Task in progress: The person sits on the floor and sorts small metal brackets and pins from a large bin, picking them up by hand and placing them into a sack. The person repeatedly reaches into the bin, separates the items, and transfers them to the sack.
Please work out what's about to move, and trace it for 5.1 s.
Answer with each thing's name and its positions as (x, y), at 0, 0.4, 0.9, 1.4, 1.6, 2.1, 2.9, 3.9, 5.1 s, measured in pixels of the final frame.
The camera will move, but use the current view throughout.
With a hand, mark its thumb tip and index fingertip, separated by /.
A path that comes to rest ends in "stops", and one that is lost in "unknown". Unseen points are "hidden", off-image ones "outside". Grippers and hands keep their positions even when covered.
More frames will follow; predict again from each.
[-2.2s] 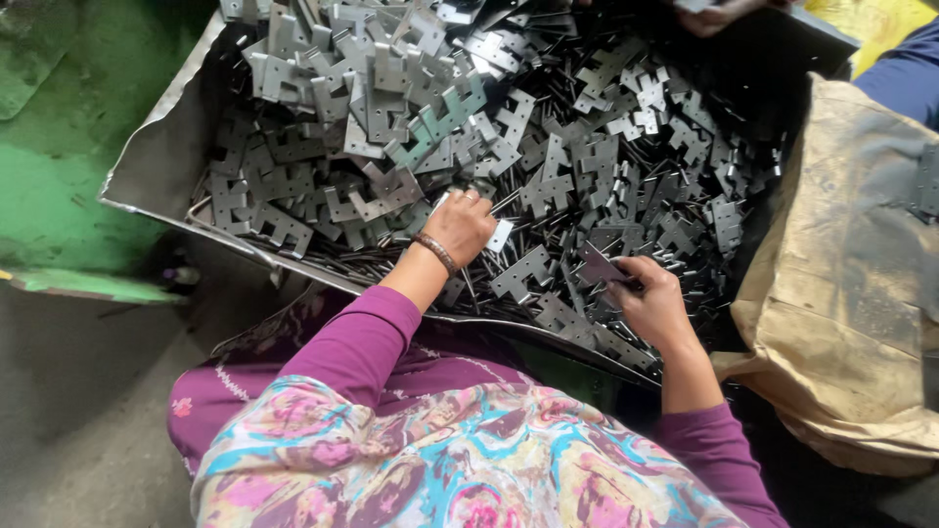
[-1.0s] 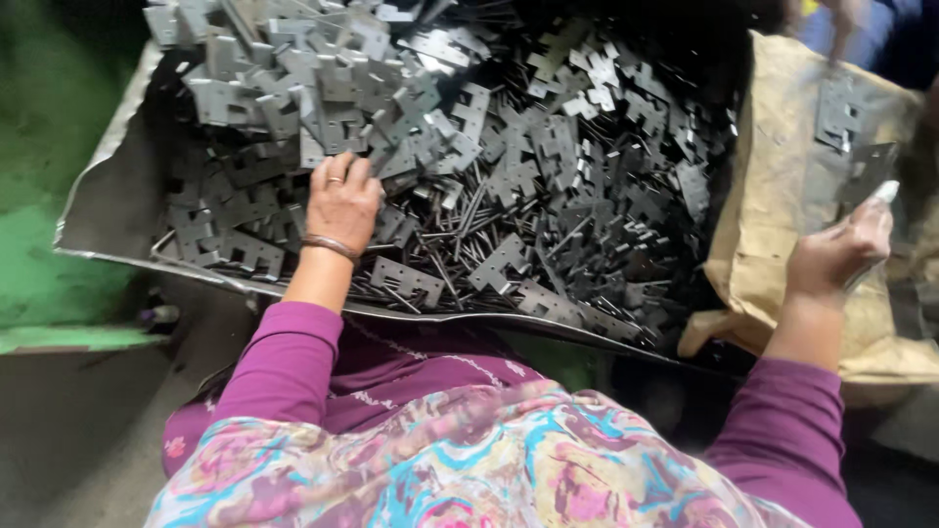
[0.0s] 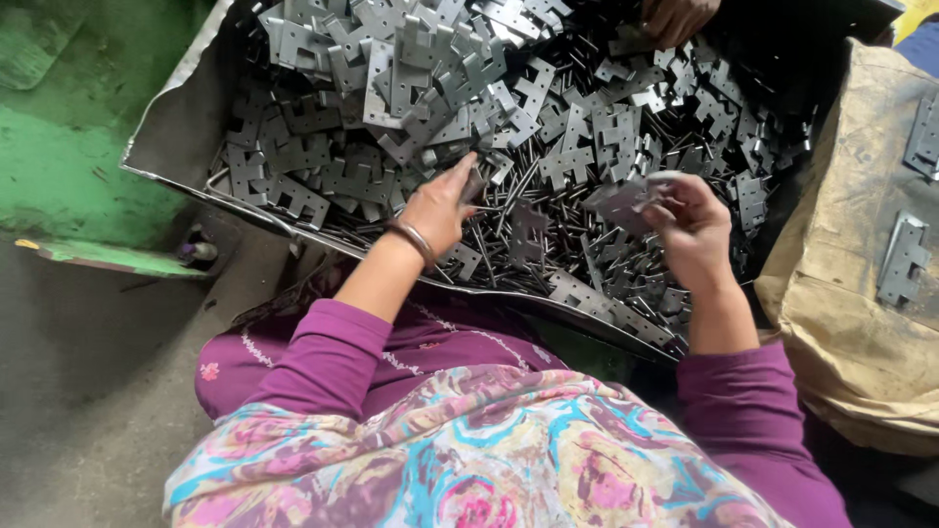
notched metal hinge leaf: (472, 183) (496, 214) (367, 185) (480, 237) (531, 226) (886, 217) (883, 273) (883, 273) hidden
notched metal hinge leaf: (628, 204) (623, 251) (597, 250) (483, 237) (536, 226) (886, 217) (883, 273) (883, 273) hidden
notched metal hinge leaf: hidden hidden (440, 240) (440, 240) (440, 240) (453, 250) (422, 159) (477, 252) (898, 252)
notched metal hinge leaf: (528, 232) (528, 232) (528, 232) (528, 232) (528, 232) (528, 232) (563, 232) (478, 258) (898, 252)
left hand: (461, 204)/(473, 156) (479, 225)/(486, 212) (376, 166)/(387, 154) (448, 220)/(482, 214) (531, 245)/(520, 218) (446, 248)/(426, 198) (446, 172)/(451, 149) (482, 219)/(504, 217) (467, 208)/(465, 205)
right hand: (645, 210)/(649, 183) (630, 240)/(629, 209) (618, 271)/(594, 249) (497, 278)/(492, 242) (554, 262)/(550, 228) (876, 263)/(890, 232) (575, 248)/(571, 240) (501, 286)/(490, 246) (617, 233)/(619, 211)

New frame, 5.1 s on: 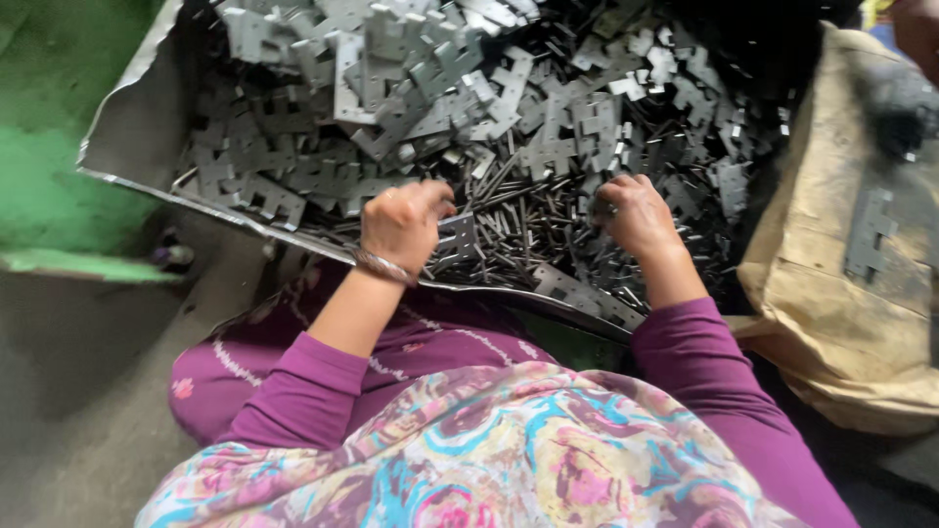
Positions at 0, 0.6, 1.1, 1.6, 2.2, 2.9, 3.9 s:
notched metal hinge leaf: (452, 238) (449, 248) (362, 181) (477, 221) (511, 223) (819, 187) (897, 246)
notched metal hinge leaf: (605, 208) (614, 220) (637, 186) (609, 212) (511, 223) (819, 187) (897, 246)
left hand: (445, 205)/(443, 201) (455, 258)/(455, 238) (388, 203)/(369, 134) (475, 227)/(481, 226) (537, 240)/(526, 222) (414, 197)/(400, 186) (435, 165)/(433, 148)
right hand: (598, 223)/(599, 201) (603, 220)/(604, 212) (634, 214)/(650, 168) (610, 231)/(613, 201) (539, 265)/(536, 215) (816, 225)/(829, 207) (626, 244)/(601, 226)

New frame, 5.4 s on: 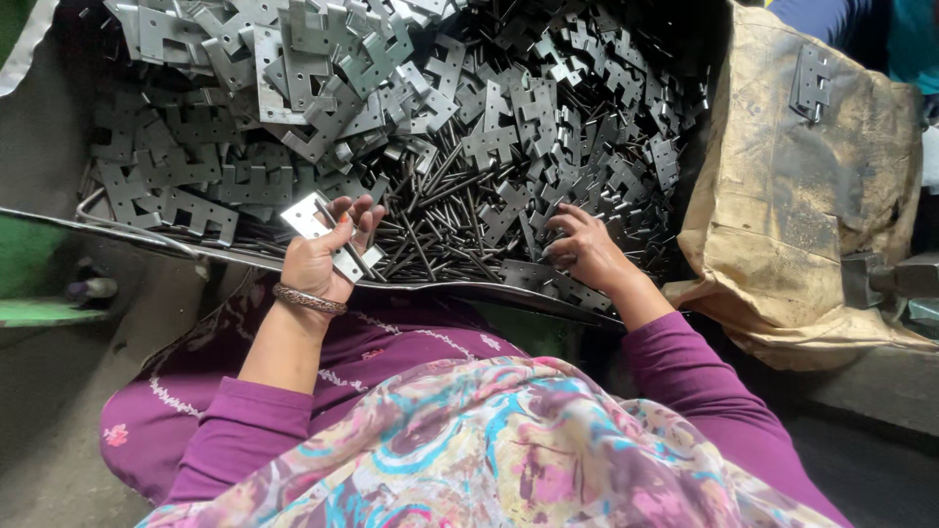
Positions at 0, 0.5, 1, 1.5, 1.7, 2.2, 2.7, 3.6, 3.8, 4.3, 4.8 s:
notched metal hinge leaf: (330, 238) (366, 243) (463, 231) (790, 151) (811, 182) (790, 216) (790, 216) hidden hidden hidden hidden
notched metal hinge leaf: (558, 242) (565, 206) (463, 231) (790, 151) (811, 182) (790, 216) (790, 216) hidden hidden hidden hidden
notched metal hinge leaf: hidden hidden hidden (360, 202) (394, 219) (335, 154) (412, 231) (422, 255) (460, 216) (830, 196) (785, 222)
notched metal hinge leaf: hidden hidden hidden hidden hidden (493, 262) (525, 267) (425, 255) (460, 217) (830, 196) (785, 222)
left hand: (348, 219)/(347, 204) (380, 220)/(394, 197) (461, 248)/(438, 214) (359, 229)/(353, 195) (397, 228)/(391, 208) (331, 194)/(307, 166) (397, 224)/(398, 223) (403, 221)/(453, 231) (461, 250)/(454, 230) (380, 215)/(377, 198) (425, 227)/(433, 205)
right hand: (561, 262)/(547, 250) (572, 181)/(574, 167) (506, 230)/(492, 196) (763, 192)/(771, 165) (784, 222)/(806, 178) (537, 270)/(514, 215) (529, 271)/(516, 256) (445, 295)/(424, 255) (476, 260)/(466, 209) (811, 210)/(837, 172) (577, 227)/(555, 208)

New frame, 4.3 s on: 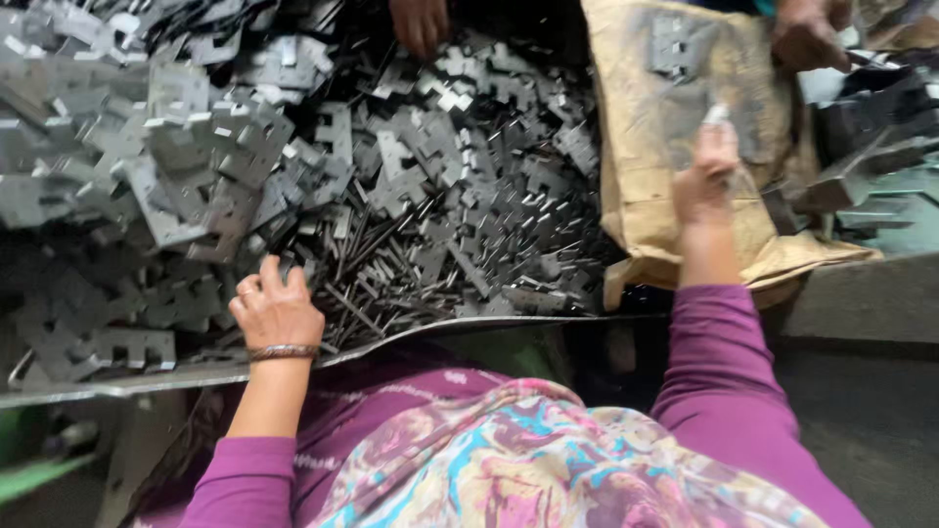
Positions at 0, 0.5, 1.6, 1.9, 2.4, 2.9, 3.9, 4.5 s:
notched metal hinge leaf: (714, 135) (684, 171) (684, 171) (684, 171) (684, 171) hidden hidden hidden
notched metal hinge leaf: (714, 135) (684, 171) (684, 171) (684, 171) (684, 171) hidden hidden hidden
notched metal hinge leaf: hidden (363, 285) (244, 318) (330, 313) (433, 248) (662, 139) (690, 171) hidden
notched metal hinge leaf: hidden hidden (483, 268) (340, 314) (433, 248) (662, 139) (690, 171) hidden
notched metal hinge leaf: hidden hidden hidden hidden hidden hidden (384, 295) (325, 324)
notched metal hinge leaf: hidden hidden hidden hidden hidden hidden (455, 255) (397, 295)
left hand: (304, 291)/(295, 277) (329, 301)/(329, 278) (283, 294)/(275, 276) (311, 291)/(333, 262) (231, 222)/(218, 194) (361, 321)/(363, 310) (375, 294)/(372, 292) (315, 296)/(342, 283)
right hand: (703, 152)/(712, 112) (501, 236)/(474, 226) (502, 273)/(491, 253) (390, 312)/(372, 288) (457, 267)/(447, 233) (651, 192)/(647, 164) (484, 265)/(476, 251) (416, 293)/(390, 279)

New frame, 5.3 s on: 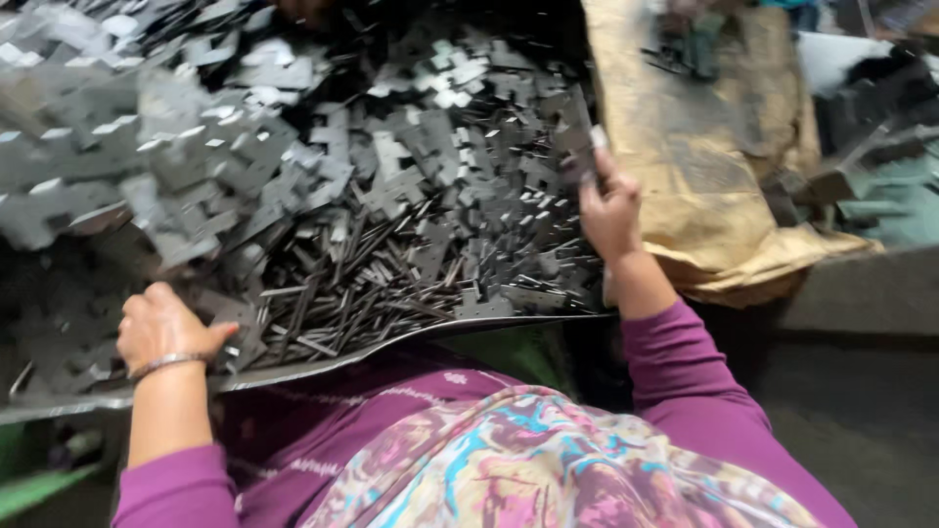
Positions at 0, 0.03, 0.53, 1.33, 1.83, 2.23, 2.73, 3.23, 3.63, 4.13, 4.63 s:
notched metal hinge leaf: (575, 132) (601, 124) (691, 154) (691, 154) hidden hidden hidden hidden hidden hidden hidden
notched metal hinge leaf: (575, 132) (601, 124) (691, 154) (691, 154) hidden hidden hidden hidden hidden hidden hidden
notched metal hinge leaf: hidden hidden hidden (365, 298) (300, 302) (350, 321) (329, 308) (698, 98) (702, 151) hidden hidden
notched metal hinge leaf: hidden hidden hidden (444, 242) (487, 226) (368, 306) (340, 311) (698, 98) (702, 151) hidden hidden
notched metal hinge leaf: hidden hidden hidden hidden hidden hidden hidden (236, 304) (257, 337) (237, 342) (145, 331)
left hand: (240, 322)/(166, 295) (242, 321)/(162, 292) (332, 288)/(332, 282) (354, 304)/(349, 297) (330, 288)/(326, 284) (343, 295)/(366, 271) (336, 275)/(367, 267) (277, 328)/(202, 286) (273, 301)/(234, 298) (286, 304)/(276, 303) (236, 300)/(216, 251)
right hand: (592, 174)/(587, 149) (618, 159)/(612, 139) (567, 210)/(549, 195) (478, 237)/(476, 225) (490, 184)/(480, 185) (435, 308)/(398, 313) (381, 355)/(356, 319) (696, 123)/(700, 113) (566, 178)/(572, 157) (446, 269)/(415, 255) (463, 241)/(444, 236)

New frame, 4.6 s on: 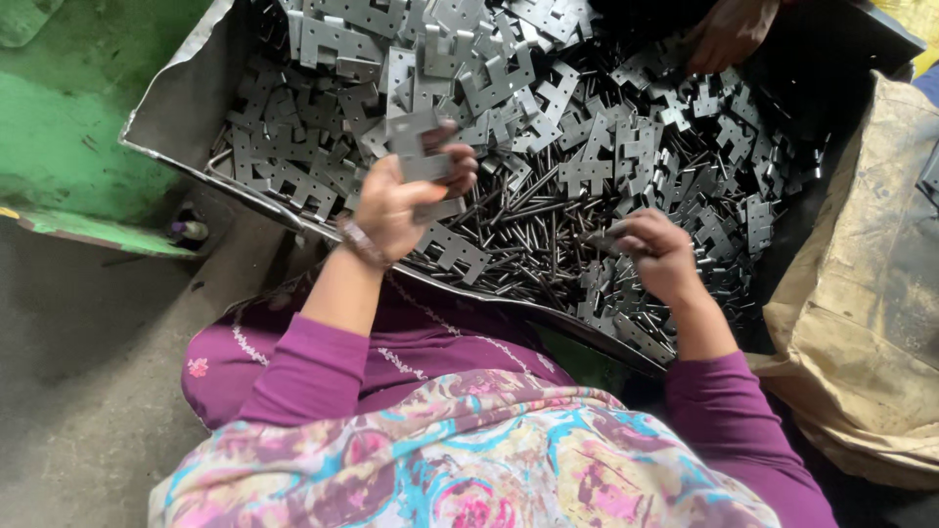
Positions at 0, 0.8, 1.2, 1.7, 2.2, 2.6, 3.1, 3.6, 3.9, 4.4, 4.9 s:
notched metal hinge leaf: (425, 164) (439, 220) (611, 227) (903, 252) (911, 301) stops
notched metal hinge leaf: (613, 242) (585, 227) (611, 227) (903, 252) (911, 301) stops
notched metal hinge leaf: (455, 255) (455, 255) (455, 255) (477, 246) (466, 197) (406, 146) (485, 186) (505, 246) (852, 210) outside outside
notched metal hinge leaf: hidden hidden hidden hidden (600, 292) (605, 293) (695, 251) (508, 250) (847, 210) outside outside
notched metal hinge leaf: hidden hidden hidden hidden hidden hidden hidden hidden (407, 186) (406, 195) (439, 215)
left hand: (446, 183)/(454, 135) (443, 197)/(463, 186) (553, 266)/(555, 239) (460, 241)/(467, 232) (384, 178)/(433, 177) (437, 161)/(442, 115) (486, 199)/(488, 189) (498, 228)/(525, 232) (404, 210)/(371, 158) (407, 227)/(389, 178) (457, 247)/(445, 221)
right hand: (620, 245)/(608, 231) (578, 240)/(578, 201) (633, 255)/(622, 222) (875, 290)/(894, 266) (609, 301)/(597, 256) (605, 303)/(594, 273) (709, 238)/(716, 221) (510, 279)/(500, 229) (832, 233)/(843, 217) (767, 225)/(773, 200) (666, 262)/(663, 239)

